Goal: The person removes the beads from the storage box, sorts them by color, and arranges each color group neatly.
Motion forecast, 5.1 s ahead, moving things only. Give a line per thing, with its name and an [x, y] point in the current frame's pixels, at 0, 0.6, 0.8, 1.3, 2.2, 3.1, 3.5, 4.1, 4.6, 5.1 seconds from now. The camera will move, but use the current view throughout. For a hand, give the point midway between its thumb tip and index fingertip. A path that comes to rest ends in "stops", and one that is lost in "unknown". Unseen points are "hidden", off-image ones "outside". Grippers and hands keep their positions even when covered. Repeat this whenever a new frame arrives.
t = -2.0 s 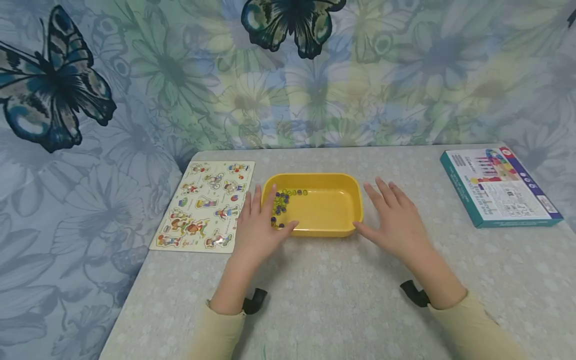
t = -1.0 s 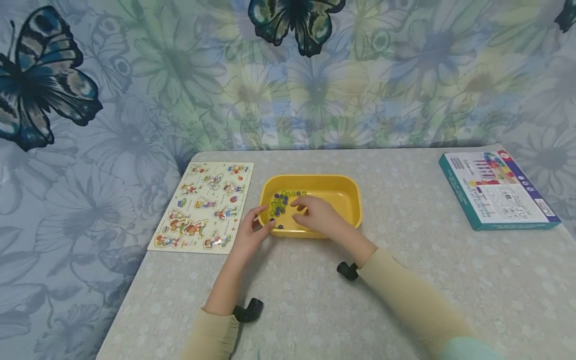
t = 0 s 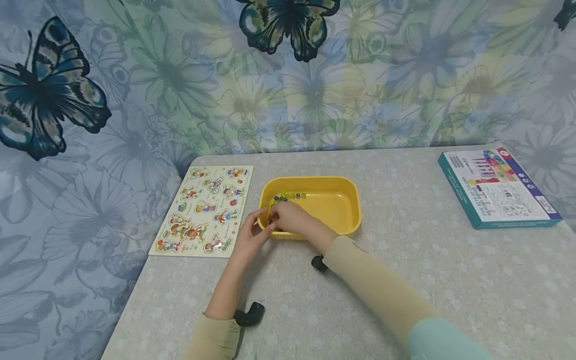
right hand: [262, 222] [265, 223] [266, 223] [266, 219] [358, 182] [360, 194] [360, 184] [305, 199] [270, 222] [259, 224]

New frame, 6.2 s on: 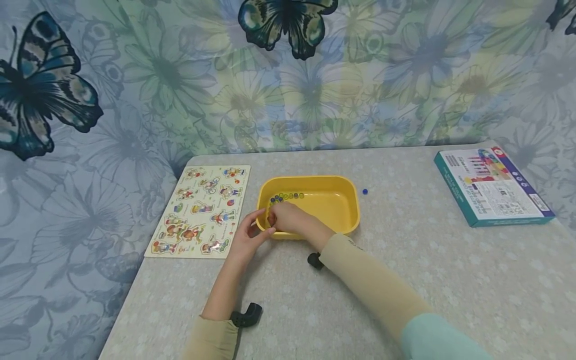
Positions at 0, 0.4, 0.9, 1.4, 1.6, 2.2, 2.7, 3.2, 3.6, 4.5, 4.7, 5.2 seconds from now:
blue bead: hidden hidden [292, 204] [363, 172] [377, 180] [373, 191] stops
right hand: [265, 225] [264, 224] [284, 206] [353, 177] [369, 183] [367, 193] [365, 193] [369, 191] [362, 181] [303, 197] [285, 208] [263, 222]

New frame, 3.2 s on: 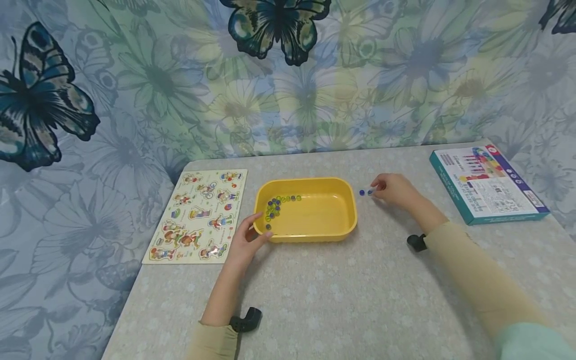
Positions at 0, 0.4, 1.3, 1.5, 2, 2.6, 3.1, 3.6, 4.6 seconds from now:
blue bead: [268, 227] [268, 227] [268, 227] [268, 227] hidden hidden hidden [291, 205] [382, 184]
right hand: [365, 191] [357, 182] [299, 199] [281, 210] [260, 225] [256, 228] [263, 222] [282, 209] [374, 186]

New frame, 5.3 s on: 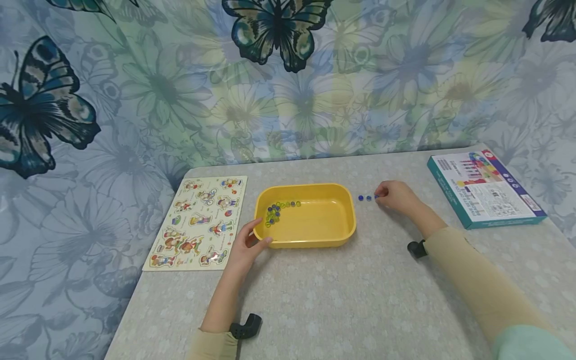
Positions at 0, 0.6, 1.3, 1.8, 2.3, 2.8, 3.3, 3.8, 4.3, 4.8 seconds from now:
right hand: [370, 198] [370, 199] [363, 185] [324, 188] [291, 206] [268, 220] [264, 223] [265, 224] [266, 226] [270, 219]

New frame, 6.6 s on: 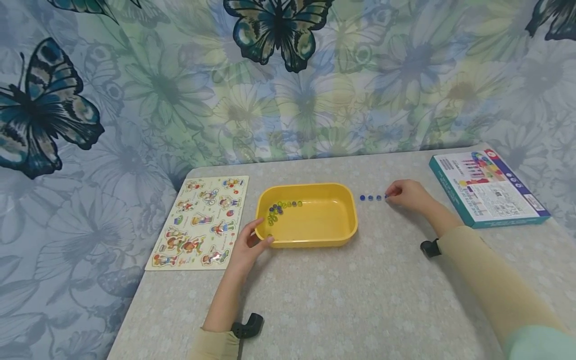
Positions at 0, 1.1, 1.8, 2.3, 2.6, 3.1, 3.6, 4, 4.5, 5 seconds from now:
yellow-green bead: [270, 224] [270, 224] [270, 224] [270, 224] hidden hidden hidden [287, 219] [342, 186] [364, 194]
right hand: [380, 197] [381, 192] [307, 203] [266, 229] [258, 235] [259, 237] [264, 231] [281, 221] [334, 189] [358, 198]

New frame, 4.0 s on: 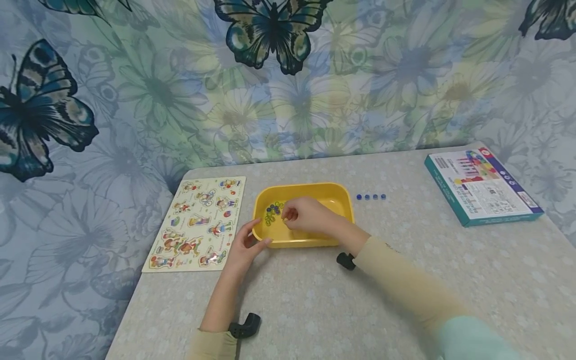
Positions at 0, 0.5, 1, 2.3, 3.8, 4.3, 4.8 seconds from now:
yellow-green bead: [284, 219] [339, 186] [360, 194] [360, 208] stops
right hand: [278, 222] [331, 189] [354, 197] [353, 211] [286, 234] stops

